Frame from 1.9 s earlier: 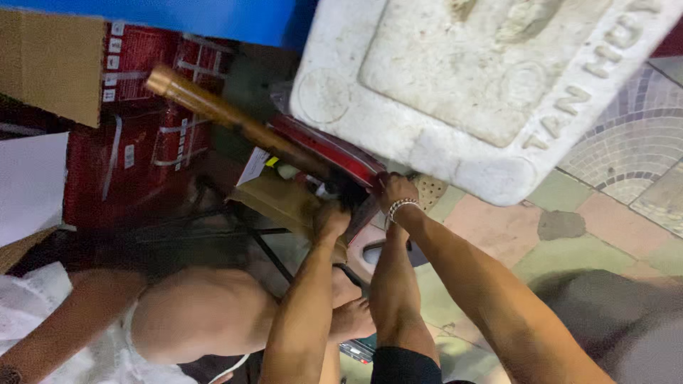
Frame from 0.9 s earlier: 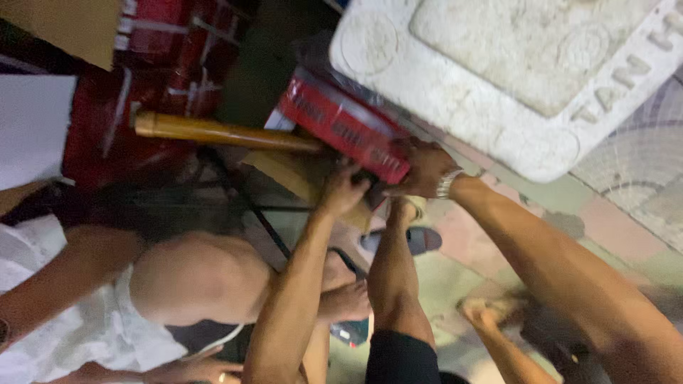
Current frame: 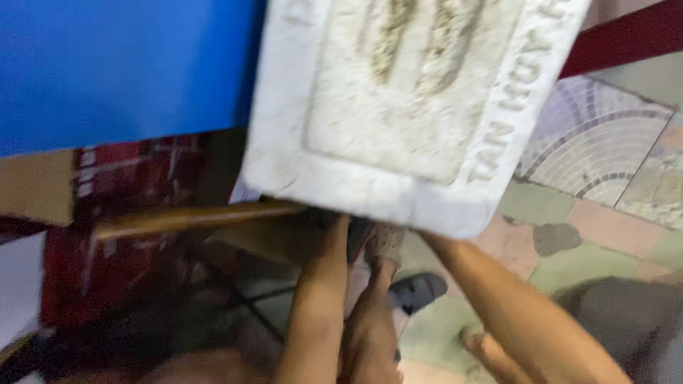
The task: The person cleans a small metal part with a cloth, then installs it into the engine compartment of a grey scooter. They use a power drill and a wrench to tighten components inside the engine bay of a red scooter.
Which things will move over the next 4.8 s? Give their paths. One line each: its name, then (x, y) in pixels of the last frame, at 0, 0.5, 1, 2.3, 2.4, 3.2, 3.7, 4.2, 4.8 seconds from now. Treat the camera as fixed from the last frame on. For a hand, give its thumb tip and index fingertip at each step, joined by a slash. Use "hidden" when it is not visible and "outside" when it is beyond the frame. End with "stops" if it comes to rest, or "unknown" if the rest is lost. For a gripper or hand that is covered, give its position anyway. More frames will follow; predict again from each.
left hand: (351, 188)/(346, 181) (336, 215)/(328, 205) unknown
right hand: (384, 199)/(392, 174) (441, 261)/(440, 227) unknown

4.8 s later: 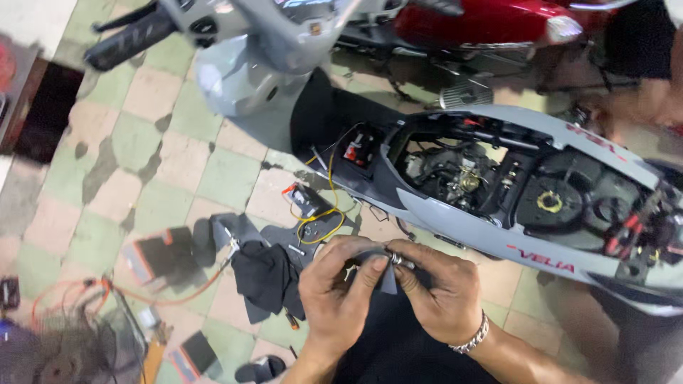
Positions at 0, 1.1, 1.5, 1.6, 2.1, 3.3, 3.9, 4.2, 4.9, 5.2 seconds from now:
grey sandpaper piece: (380, 271) (497, 286) (494, 283) (485, 266) (499, 289) (478, 259) (487, 247) (485, 247) (478, 245) (476, 249)
spark plug: (400, 260) (505, 280) (502, 276) (509, 277) (511, 275) (490, 259) (486, 249) stops
left hand: (376, 258)/(371, 251) (499, 269)/(487, 262) (498, 264)/(489, 262) (487, 257)/(476, 253) (510, 281)/(504, 268) (487, 245)/(481, 241) (491, 237)/(486, 220) (488, 236)/(484, 224) (477, 235)/(473, 224) (475, 238)/(472, 230)
right hand: (393, 267)/(394, 244) (497, 288)/(502, 263) (496, 285)/(495, 262) (515, 286)/(500, 267) (505, 279)/(505, 260) (487, 265)/(489, 244) (495, 252)/(477, 238) (486, 256)/(475, 239) (482, 254)/(481, 234) (483, 252)/(480, 234)

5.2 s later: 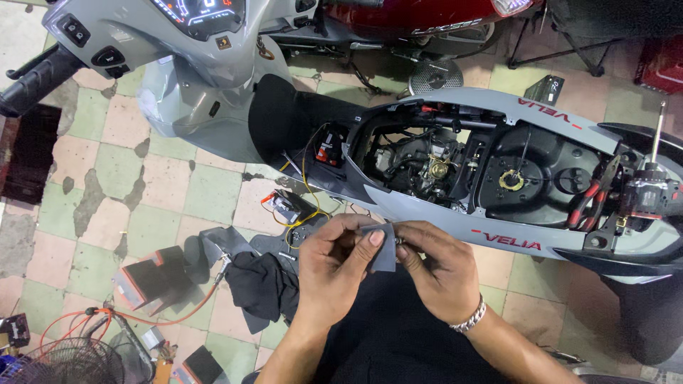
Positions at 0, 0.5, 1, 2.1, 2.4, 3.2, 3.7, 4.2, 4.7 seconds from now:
grey sandpaper piece: (381, 246) (378, 246) (377, 252) (375, 276) (375, 271) (391, 265) (378, 258) (384, 256) (377, 252)
spark plug: (400, 241) (397, 248) (395, 257) (397, 260) (413, 251) (412, 265) (399, 269) (405, 258) (400, 257)
left hand: (376, 236)/(378, 227) (372, 237)/(373, 228) (372, 241)/(372, 234) (377, 268)/(376, 257) (383, 278)/(377, 262) (390, 276)/(381, 231) (379, 256)/(370, 233) (385, 252)/(376, 227) (380, 248)/(371, 222)
right hand: (398, 248)/(394, 229) (395, 255)/(393, 235) (395, 263)/(394, 244) (399, 263)/(397, 245) (420, 256)/(406, 240) (408, 274)/(405, 257) (399, 277)/(399, 259) (402, 265)/(404, 247) (398, 266)/(400, 247)

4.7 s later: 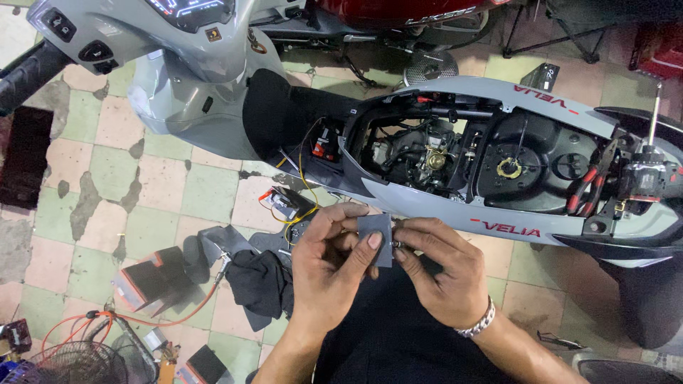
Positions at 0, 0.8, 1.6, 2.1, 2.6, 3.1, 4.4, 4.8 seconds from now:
grey sandpaper piece: (375, 239) (382, 235) (390, 239) (389, 238) (388, 242) (392, 249) (392, 250) (409, 241)
spark plug: (398, 244) (402, 245) (410, 253) (411, 258) (410, 258) (414, 260) (424, 231) (426, 253)
left hand: (378, 234)/(368, 209) (386, 237)/(371, 208) (394, 241)/(379, 211) (395, 241)/(381, 214) (394, 247)/(379, 218) (397, 248)/(383, 220) (396, 257)/(382, 218) (410, 245)/(409, 235)
right hand: (397, 253)/(397, 234) (400, 251)/(404, 233) (410, 258)/(411, 242) (408, 262)/(411, 245) (408, 263)/(411, 247) (411, 264)/(413, 246) (424, 239)/(428, 223) (414, 253)/(426, 236)

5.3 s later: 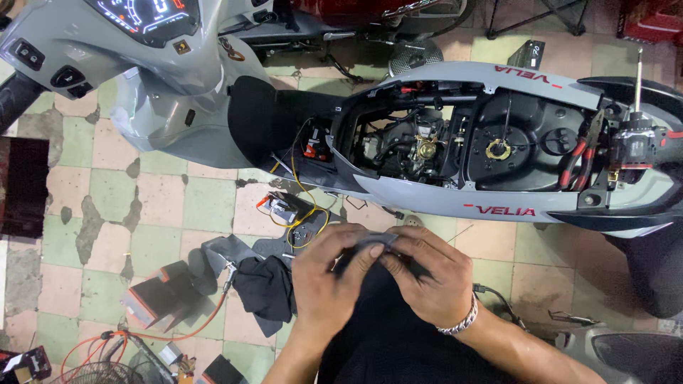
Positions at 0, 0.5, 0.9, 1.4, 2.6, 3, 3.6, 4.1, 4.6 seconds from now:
grey sandpaper piece: (376, 242) (366, 240) (362, 237) (354, 227) (369, 240) (365, 241) (370, 246) (370, 241) (369, 236)
spark plug: (394, 246) (381, 249) (381, 249) (383, 228) (387, 229) (385, 239) stops
left hand: (373, 248)/(364, 236) (370, 242)/(365, 232) (368, 241)/(363, 233) (354, 225)/(358, 221) (367, 237)/(363, 227) (366, 240)/(362, 231) (370, 244)/(366, 237) (370, 238)/(367, 233) (370, 237)/(368, 227)
right hand: (383, 254)/(391, 239) (377, 255)/(386, 240) (376, 254)/(383, 239) (389, 233)/(378, 219) (389, 234)/(385, 217) (386, 246)/(384, 228) (391, 240)/(387, 223) (391, 240)/(390, 222) (388, 245)/(389, 227)

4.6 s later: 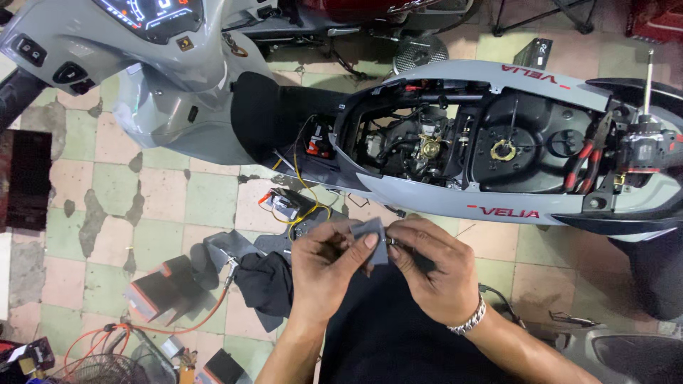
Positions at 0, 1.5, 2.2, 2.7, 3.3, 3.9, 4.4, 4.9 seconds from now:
grey sandpaper piece: (370, 241) (371, 245) (366, 244) (367, 244) (366, 241) (369, 246) (354, 232) (375, 238)
spark plug: (391, 241) (385, 267) (387, 259) (389, 250) (384, 256) (390, 254) (404, 238) (396, 249)
left hand: (371, 241)/(369, 231) (375, 249)/(374, 247) (372, 249)/(364, 253) (373, 248)/(366, 245) (371, 245)/(355, 240) (374, 249)/(360, 244) (360, 238)/(360, 233) (381, 243)/(365, 241)
right hand: (389, 250)/(391, 232) (385, 279)/(389, 265) (391, 267)/(399, 258) (396, 260)/(402, 251) (391, 267)/(398, 255) (395, 262)/(403, 250) (415, 243)/(406, 231) (407, 252)/(401, 243)

